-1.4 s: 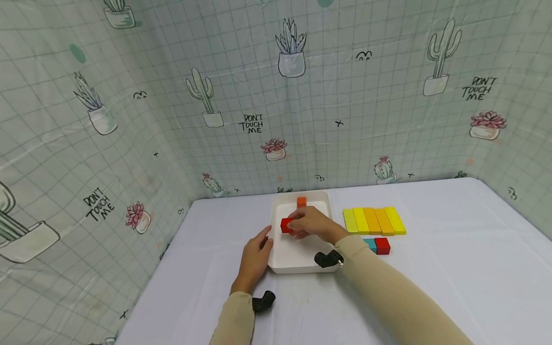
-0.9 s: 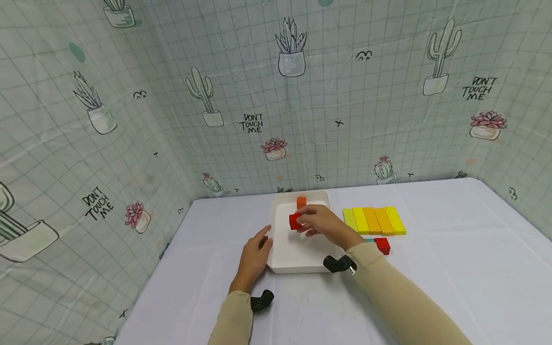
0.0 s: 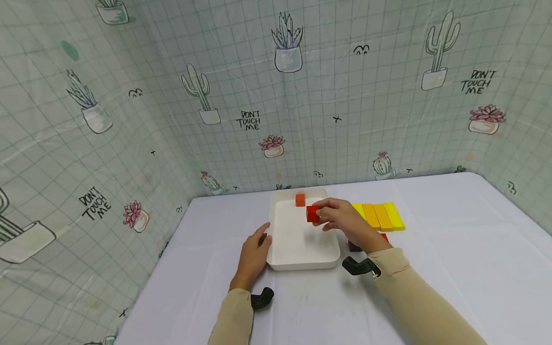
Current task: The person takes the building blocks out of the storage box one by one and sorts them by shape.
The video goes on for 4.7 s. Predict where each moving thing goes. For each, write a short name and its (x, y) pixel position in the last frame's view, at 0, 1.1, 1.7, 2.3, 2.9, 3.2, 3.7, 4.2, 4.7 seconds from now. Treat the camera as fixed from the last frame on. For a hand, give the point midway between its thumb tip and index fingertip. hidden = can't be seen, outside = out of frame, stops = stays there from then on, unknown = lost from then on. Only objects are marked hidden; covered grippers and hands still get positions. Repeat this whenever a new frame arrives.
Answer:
red cube block: (313, 214) (342, 215) (371, 220) (390, 228) (395, 235) (395, 236) (394, 240) stops
right hand: (317, 208) (346, 207) (374, 212) (393, 222) (396, 230) (395, 232) stops

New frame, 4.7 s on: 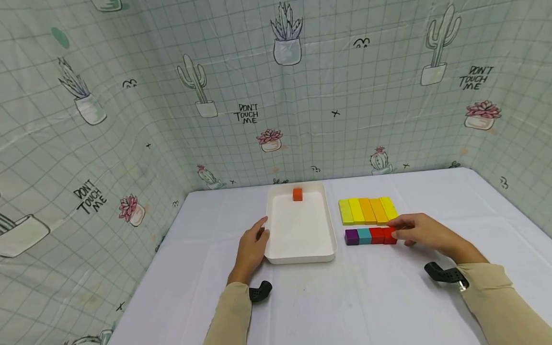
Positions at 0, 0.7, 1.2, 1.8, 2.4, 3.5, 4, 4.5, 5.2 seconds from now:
right hand: (389, 229) (358, 200) (333, 195) (312, 192) (302, 191) (300, 193) (301, 194) (300, 195) (302, 189)

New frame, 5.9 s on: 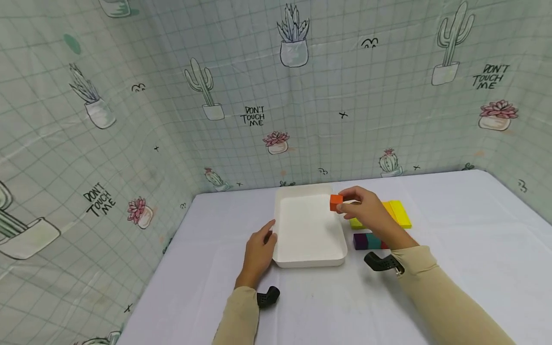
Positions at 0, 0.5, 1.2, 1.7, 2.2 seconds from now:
orange cube block: (336, 202) (374, 209) (414, 223) (417, 237) (414, 239)
right hand: (339, 200) (375, 205) (414, 219) (418, 230) (413, 235)

